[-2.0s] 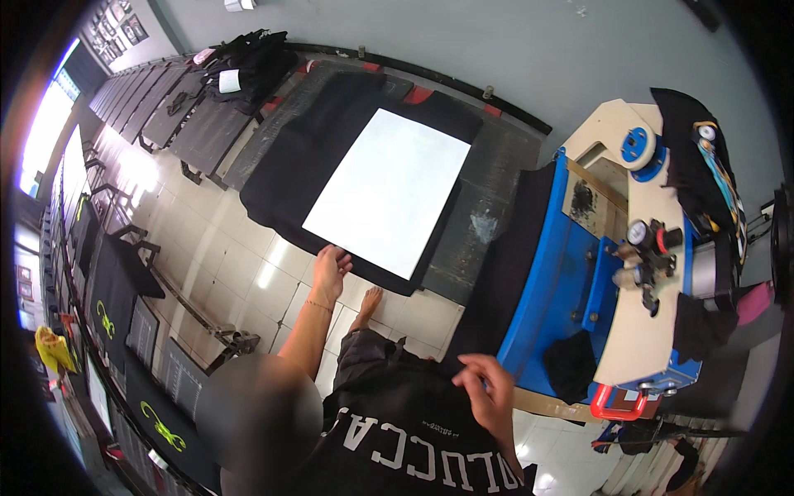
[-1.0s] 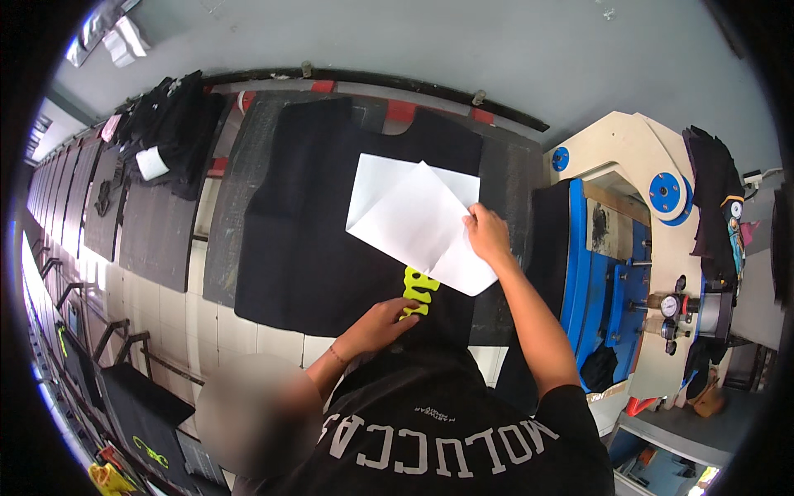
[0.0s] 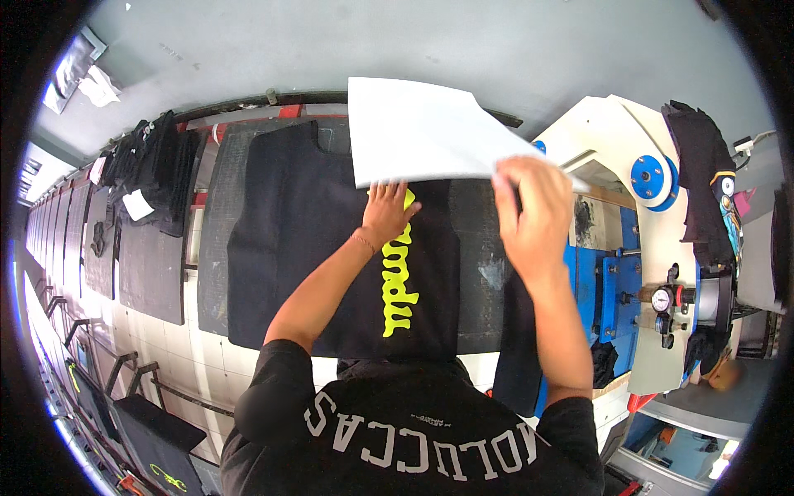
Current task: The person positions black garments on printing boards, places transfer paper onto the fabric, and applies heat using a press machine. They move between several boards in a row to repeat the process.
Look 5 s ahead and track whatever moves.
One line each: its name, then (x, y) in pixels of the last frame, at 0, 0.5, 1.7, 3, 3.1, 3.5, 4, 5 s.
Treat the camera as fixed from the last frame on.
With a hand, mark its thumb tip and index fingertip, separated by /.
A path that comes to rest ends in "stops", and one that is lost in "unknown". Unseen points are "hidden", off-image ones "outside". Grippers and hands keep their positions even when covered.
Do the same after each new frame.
white transfer paper sheet: (428, 134) (453, 257) outside hidden hidden hidden hidden hidden
left hand: (420, 203)/(408, 178) (448, 314)/(444, 291) outside (434, 144)/(438, 137) (442, 150)/(441, 139) (479, 330)/(472, 299) (451, 319)/(433, 295) (279, 313)/(252, 314)
right hand: (502, 177)/(508, 175) (470, 324)/(475, 324) (498, 459)/(490, 449) (658, 409)/(645, 413) (659, 408)/(646, 412) (659, 405)/(652, 397) (659, 391)/(649, 383) (660, 378)/(653, 371)

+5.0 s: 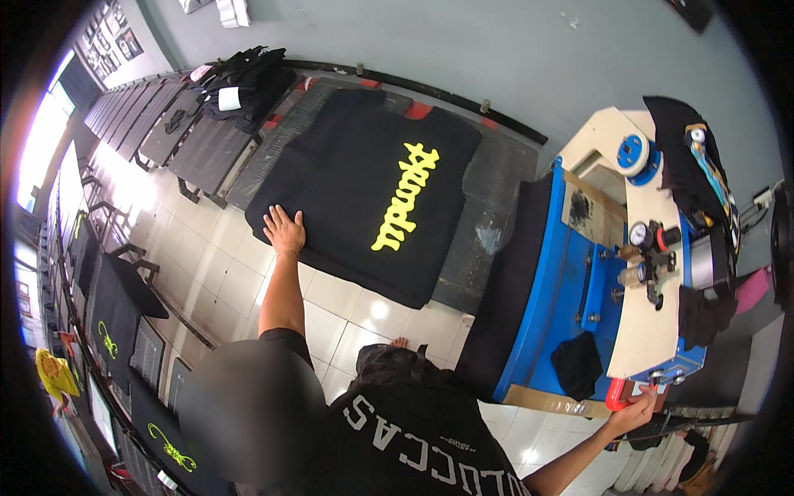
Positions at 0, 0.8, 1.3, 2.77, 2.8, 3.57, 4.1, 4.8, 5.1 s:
white transfer paper sheet: hidden hidden hidden (688, 378) (688, 378) (688, 378) (688, 378) (635, 342) (635, 354)
black shirt panel with neon lettering: (509, 285) (509, 285) (509, 285) (509, 285) (509, 285) (509, 285) (558, 306) (561, 307) (520, 322)
blue and cream heat press head with red handle: (614, 279) (614, 279) (614, 279) (613, 298) (613, 297) (659, 318) (686, 332) (690, 315) (690, 315)
left hand: (297, 212)/(275, 206) (320, 156)/(306, 146) (365, 194)/(347, 179) (445, 289)/(444, 265) (445, 290)/(444, 265) (454, 356)/(451, 356) (443, 352)/(447, 355) (452, 349)/(454, 350) (347, 225)/(365, 209)
right hand: (650, 395)/(642, 388) (654, 407)/(640, 406) (649, 410)/(634, 405) (639, 400)/(624, 400) (639, 401)/(624, 401) (682, 385)/(673, 388) (678, 386)/(686, 390) (613, 409)/(611, 402) (714, 382)/(716, 353)

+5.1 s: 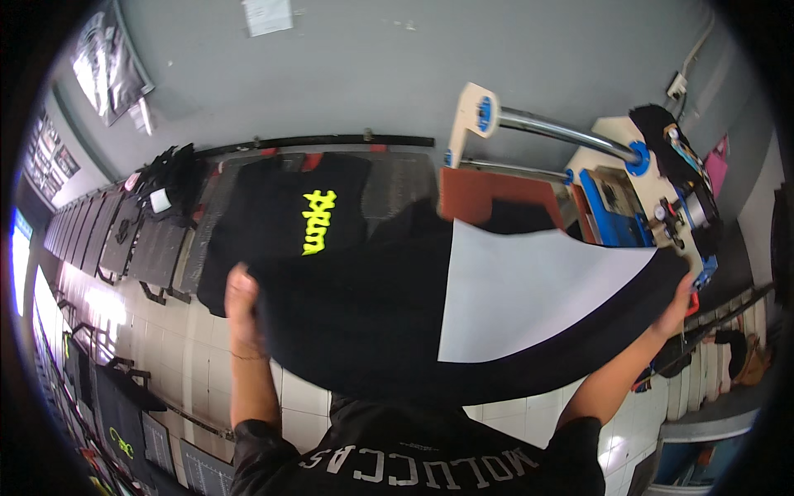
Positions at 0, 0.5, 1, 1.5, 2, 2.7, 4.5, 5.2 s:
white transfer paper sheet: (527, 291) (258, 92) (185, 168) (230, 234) (249, 246) (215, 253) stops
black shirt panel with neon lettering: (434, 310) (263, 199) (188, 199) (223, 239) (236, 246) (204, 252) stops
black shirt panel with neon lettering: outside outside outside outside outside outside (452, 345) (338, 205)
left hand: (245, 274)/(257, 258) (145, 138)/(153, 138) (129, 223)/(136, 225) (178, 288)/(179, 298) (177, 295)/(183, 300) (285, 355)/(287, 354) (233, 191)/(231, 199) (158, 241)/(162, 233)
right hand: (684, 278)/(673, 250) (348, 50)/(350, 60) (289, 208)/(292, 214) (314, 320)/(314, 330) (308, 335)/(310, 344) (382, 463)/(399, 462) unknown

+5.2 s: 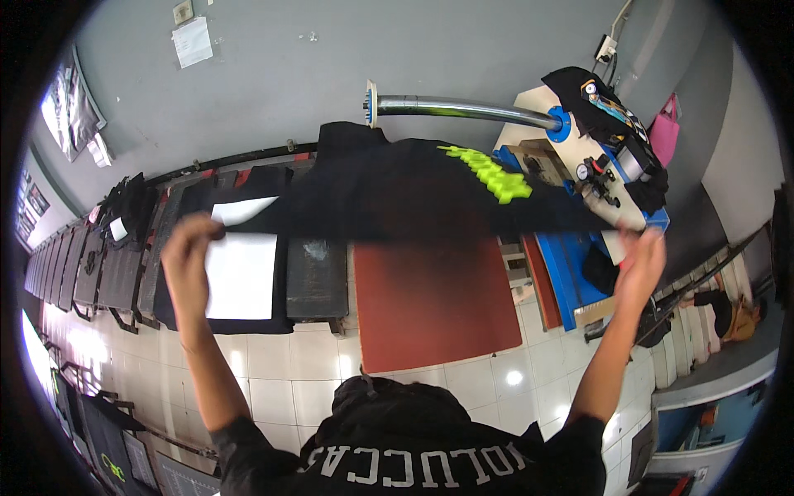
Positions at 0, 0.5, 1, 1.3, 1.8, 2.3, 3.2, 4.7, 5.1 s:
white transfer paper sheet: hidden outside outside outside (223, 393) (438, 260) (451, 265) hidden hidden
black shirt panel with neon lettering: (416, 192) (406, 260) (406, 271) (490, 260) stops
left hand: (206, 237)/(213, 226) (308, 363)/(311, 355) (314, 384)/(308, 369) (272, 461)/(238, 458) (266, 382)/(256, 355) (421, 335)/(445, 340) (407, 332)/(437, 331) (462, 339)/(444, 326) (372, 334)/(360, 332)
right hand: (650, 231)/(638, 227) (531, 330)/(528, 325) (532, 345)/(529, 341) (521, 324)/(520, 317) (460, 316)/(455, 314) (575, 331)/(571, 329) (609, 267)/(624, 269) (648, 263)/(657, 241) (647, 274)/(656, 260)

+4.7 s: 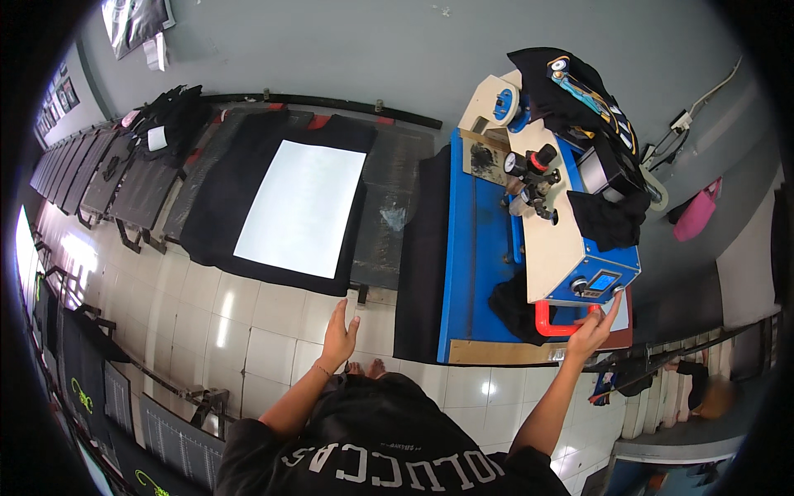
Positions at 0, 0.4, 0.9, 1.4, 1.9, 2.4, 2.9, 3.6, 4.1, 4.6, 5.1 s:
white transfer paper sheet: (301, 207) (301, 207) (301, 207) (301, 188) (326, 168) (345, 91) (312, 59) (327, 152) (298, 207) (246, 350) outside
left hand: (356, 319)/(344, 301) (277, 285)/(274, 282) (257, 267)/(263, 266) (270, 248)/(275, 252) (305, 191)/(309, 192) (351, 100)/(349, 96) (356, 167)/(355, 148) (365, 200)/(368, 180) (322, 310)/(326, 299) (217, 412)/(216, 403) outside
right hand: (598, 314)/(620, 290) (578, 326)/(603, 314) (313, 291)/(316, 274) (305, 224)/(311, 224) (356, 136)/(361, 138) (366, 44)/(371, 45) (345, 52)/(346, 47) (351, 198)/(353, 192) (319, 292)/(322, 288) (314, 375)/(306, 360) (354, 375)/(349, 365)

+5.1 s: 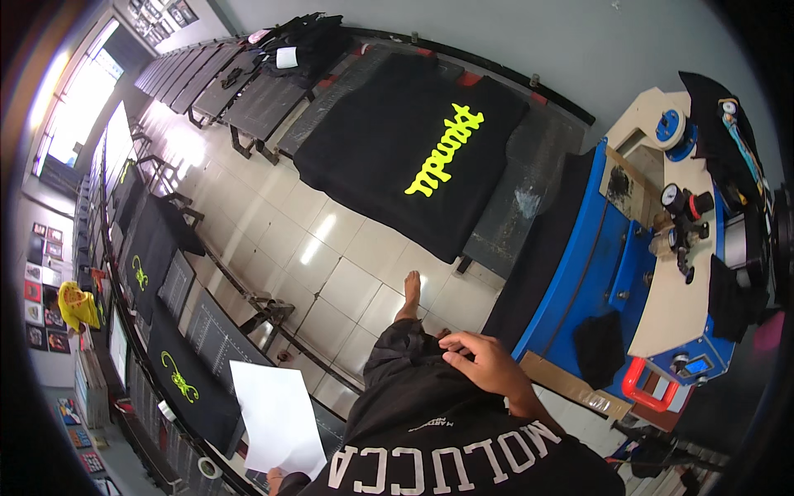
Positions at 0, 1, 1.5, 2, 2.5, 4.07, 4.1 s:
white transfer paper sheet: (278, 419) (220, 373) (220, 373) (220, 373) hidden hidden hidden
left hand: (267, 441)/(265, 447) (327, 162)/(324, 165) (329, 159)/(322, 160) (344, 158)/(320, 145) (343, 159)/(326, 146) (491, 209)/(480, 202) (491, 210)/(478, 202)
right hand: (446, 356)/(444, 344) (657, 378)/(676, 393) (674, 400)/(676, 385) (672, 401)/(674, 388) (671, 403)/(671, 391) (665, 411)/(665, 397) (665, 411)/(665, 397)

